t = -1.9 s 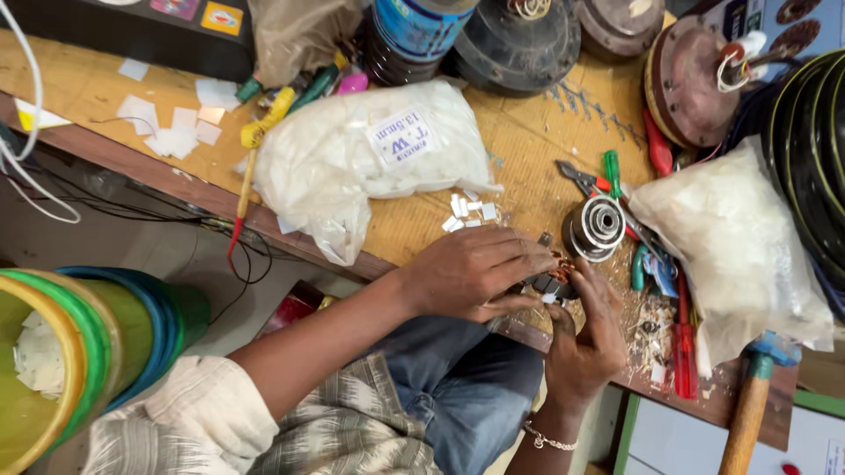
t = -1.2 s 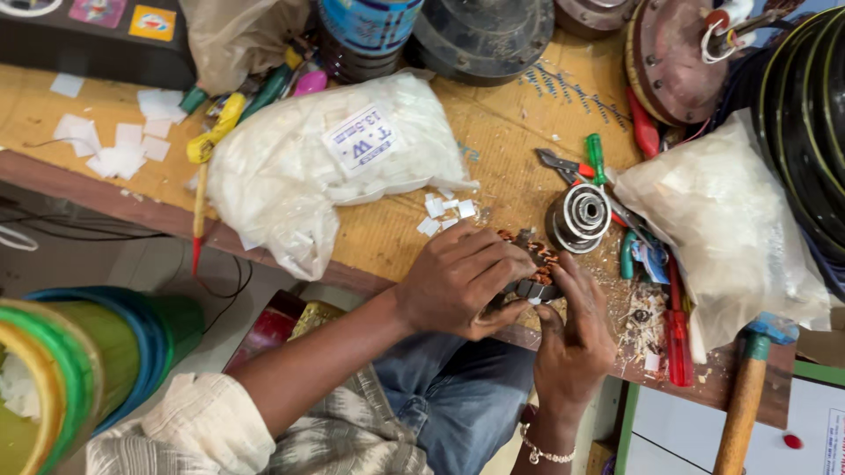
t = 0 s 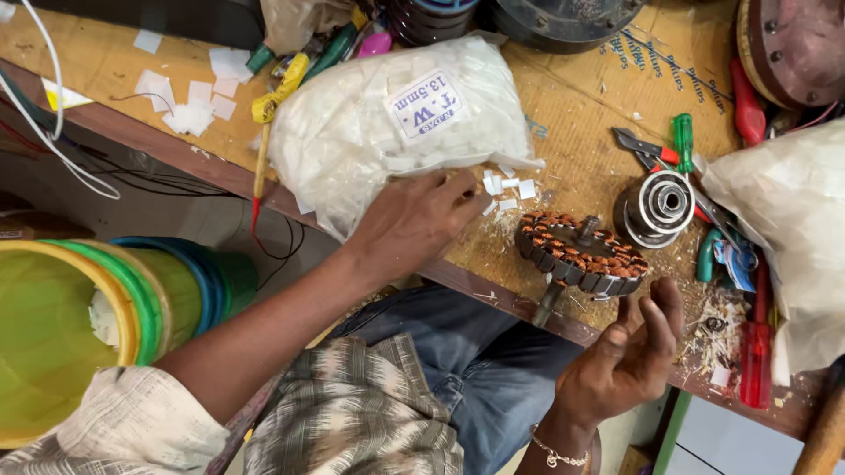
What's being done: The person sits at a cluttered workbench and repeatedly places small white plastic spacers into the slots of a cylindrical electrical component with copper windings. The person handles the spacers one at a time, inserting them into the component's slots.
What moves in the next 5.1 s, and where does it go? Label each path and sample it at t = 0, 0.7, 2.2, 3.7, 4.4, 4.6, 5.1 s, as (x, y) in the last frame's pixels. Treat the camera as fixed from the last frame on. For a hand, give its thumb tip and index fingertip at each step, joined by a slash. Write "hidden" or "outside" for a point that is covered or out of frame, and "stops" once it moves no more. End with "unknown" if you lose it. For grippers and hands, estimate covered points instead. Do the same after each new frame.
copper-wound stator with shaft: (580, 252) (580, 252) (580, 252) (598, 258) (613, 235) stops
small white plastic spacer: hidden hidden hidden (662, 336) (623, 265) (620, 270) (650, 274)
left hand: (462, 219)/(478, 196) (463, 293)/(475, 279) (573, 351)/(604, 342) (583, 273)/(629, 234) (619, 263)/(647, 208) (624, 264)/(651, 208) (627, 266)/(649, 224)
right hand: (620, 327)/(648, 302) (583, 337)/(578, 322) (599, 322)/(619, 308) (664, 332)/(675, 337) (621, 269)/(619, 270) (630, 266)/(634, 267) (657, 267)/(666, 269)

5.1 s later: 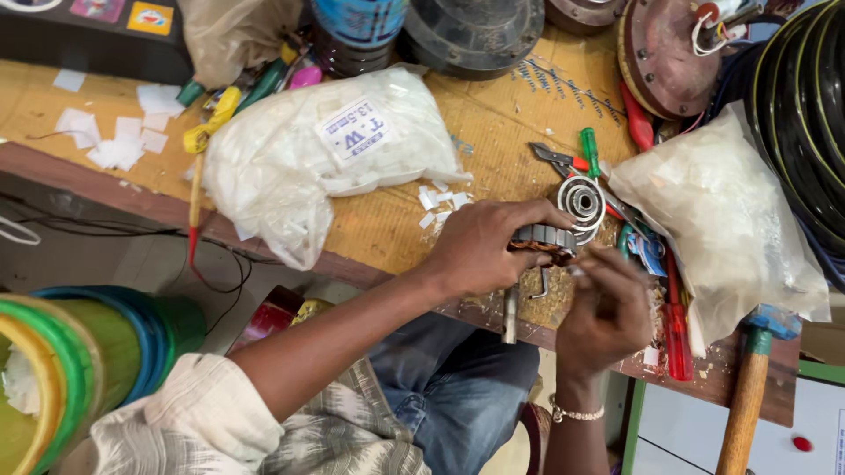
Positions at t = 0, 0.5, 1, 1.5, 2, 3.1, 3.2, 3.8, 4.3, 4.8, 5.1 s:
copper-wound stator with shaft: (531, 240) (530, 243) (529, 252) (535, 258) (538, 257) (545, 254) (545, 255) (524, 291) (513, 300) (501, 293) (506, 293)
small white plastic spacer: (572, 269) (559, 259) (563, 273) (571, 275) (570, 273) (569, 269) (570, 270) (537, 313) (522, 335) (503, 334) (511, 333)
left hand: (551, 264)/(563, 225) (557, 266)/(563, 227) (554, 274)/(566, 231) (554, 282)/(564, 243) (557, 284)/(565, 241) (557, 281)/(565, 238) (558, 282)/(568, 240) (523, 324)/(556, 279) (514, 341)/(530, 296) (492, 340)/(510, 296) (500, 340)/(520, 291)
right hand: (577, 263)/(583, 263) (572, 256)/(574, 257) (565, 270)/(582, 273) (579, 281)/(587, 280) (578, 279)/(586, 277) (578, 281)/(578, 275) (579, 280)/(579, 274) (529, 311)/(576, 282) (525, 325)/(549, 296) (503, 330)/(538, 304) (509, 329)/(544, 303)

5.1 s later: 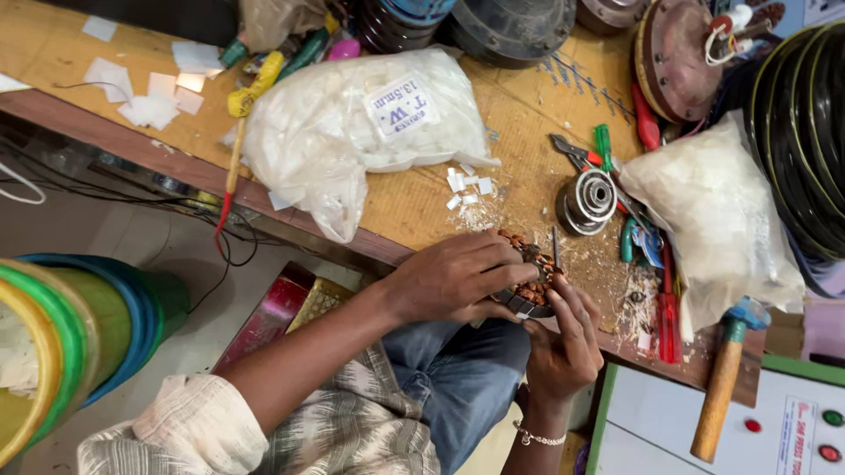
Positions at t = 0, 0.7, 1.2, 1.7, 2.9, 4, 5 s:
copper-wound stator with shaft: (520, 277) (525, 277) (539, 262) (557, 239) (536, 265) (540, 245) (539, 234)
small white plastic spacer: (522, 315) (540, 293) (554, 276) (580, 257) (543, 296) hidden hidden
left hand: (512, 321)/(535, 275) (518, 317)/(546, 273) (550, 289)/(555, 241) (571, 271)/(571, 224) (536, 304)/(542, 261) (527, 261)/(550, 219) (425, 211)/(440, 198)
right hand: (517, 313)/(552, 289) (526, 305)/(561, 287) (561, 269)/(581, 243) (579, 250)/(596, 224) (548, 290)/(570, 266) (552, 252)/(574, 234) (622, 331)/(619, 323)

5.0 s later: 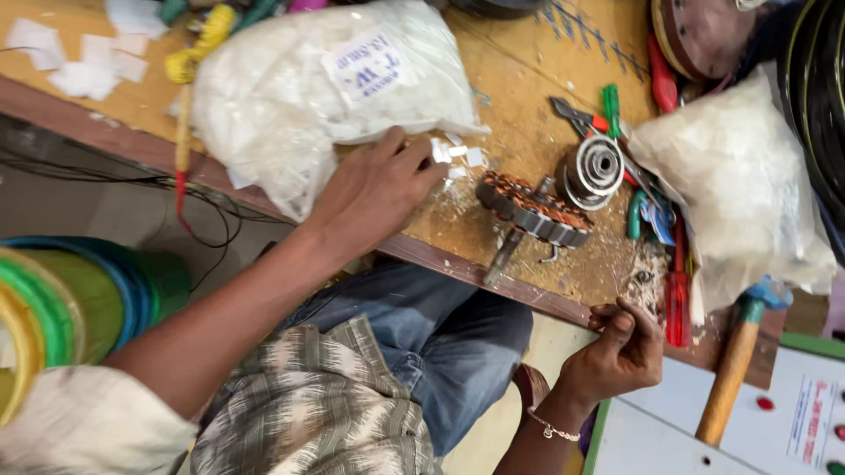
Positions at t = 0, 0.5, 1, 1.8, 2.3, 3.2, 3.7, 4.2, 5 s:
copper-wound stator with shaft: (533, 210) (533, 210) (533, 210) (533, 210) (533, 210) (550, 226) (544, 222) (550, 230) (557, 228)
small white plastic spacer: hidden hidden hidden hidden (540, 321) (576, 264) (553, 261) (543, 256) (587, 252)
left hand: (414, 184)/(429, 169) (407, 278)/(427, 263) (480, 319)/(475, 308) (503, 330)/(528, 318) (525, 316)/(528, 299) (533, 222)/(573, 200) (551, 247)/(610, 190) (532, 236)/(586, 219) (557, 240)/(596, 217)
right hand: (627, 310)/(624, 301) (524, 313)/(515, 305) (490, 317)/(496, 309) (551, 326)/(587, 321) (553, 321)/(558, 320) (582, 261)/(596, 266) (548, 256)/(549, 268) (558, 254)/(562, 264) (598, 248)/(602, 259)

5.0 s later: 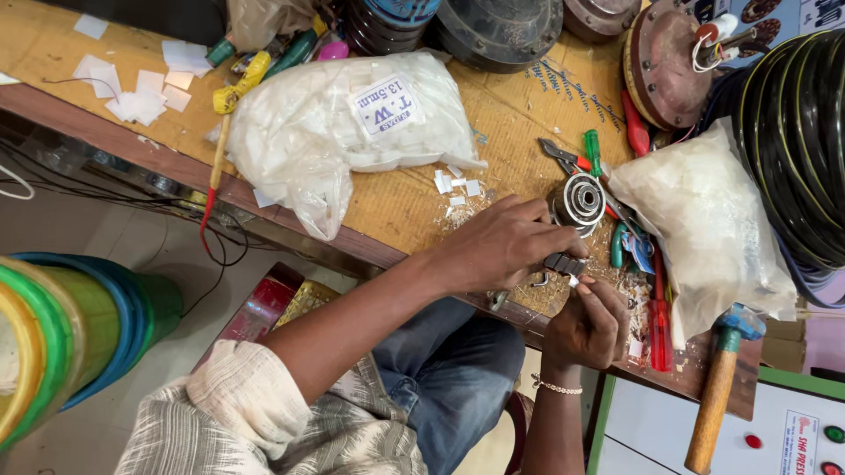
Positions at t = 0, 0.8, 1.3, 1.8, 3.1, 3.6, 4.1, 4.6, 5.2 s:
small white plastic spacer: (573, 281) (562, 278) (564, 276) (567, 277) (572, 281) (548, 278) (551, 284) (556, 282) (552, 276)
left hand: (545, 269)/(579, 248) (550, 283)/(580, 249) (555, 284)/(582, 250) (553, 282)/(585, 250) (553, 279)/(587, 253) (537, 281)/(567, 239) (532, 282)/(566, 250) (525, 276)/(568, 246) (530, 272)/(568, 243)
right hand: (582, 278)/(586, 287) (568, 278)/(576, 286) (570, 281)/(572, 283) (571, 284)/(573, 284) (577, 286)/(583, 290) (556, 280)/(565, 285) (556, 284)/(560, 290) (561, 285)/(561, 289) (557, 281)/(559, 281)

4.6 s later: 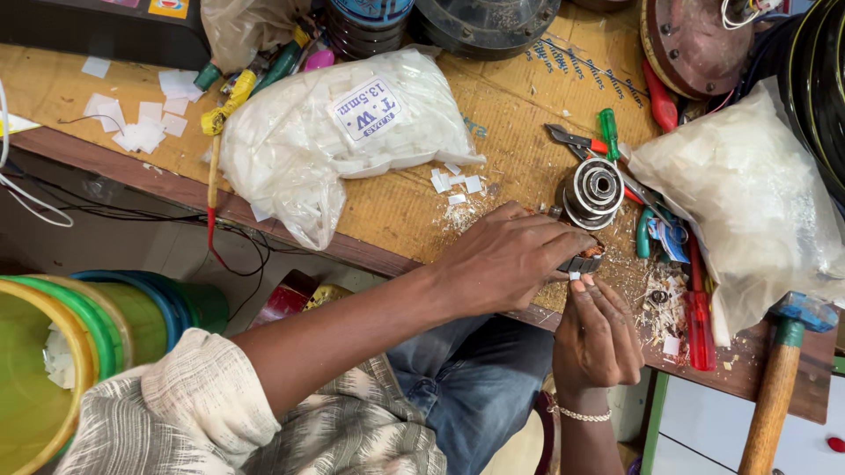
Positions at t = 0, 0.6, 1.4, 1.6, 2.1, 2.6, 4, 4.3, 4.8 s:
copper-wound stator with shaft: (557, 252) (556, 250) (543, 246) (544, 247) (550, 248) (551, 245) (545, 237) stops
small white plastic spacer: (574, 276) (570, 270) (557, 274) (559, 277) hidden hidden hidden hidden hidden
small white plastic spacer: hidden hidden hidden hidden hidden hidden (432, 200) (434, 236) (467, 302)
left hand: (542, 271)/(586, 237) (547, 267)/(586, 233) (546, 288)/(554, 235) (552, 284)/(549, 240) (558, 282)/(543, 248) (560, 293)/(561, 243) (399, 209)/(427, 195) (427, 294)/(423, 227) (456, 310)/(458, 299)
right hand: (581, 279)/(580, 284) (577, 275)/(577, 275) (556, 280)/(584, 245) (561, 278)/(586, 246) (566, 273)/(585, 253) (564, 276)/(589, 255) (613, 340)/(595, 322) (603, 341)/(583, 325) (485, 330)/(485, 312)

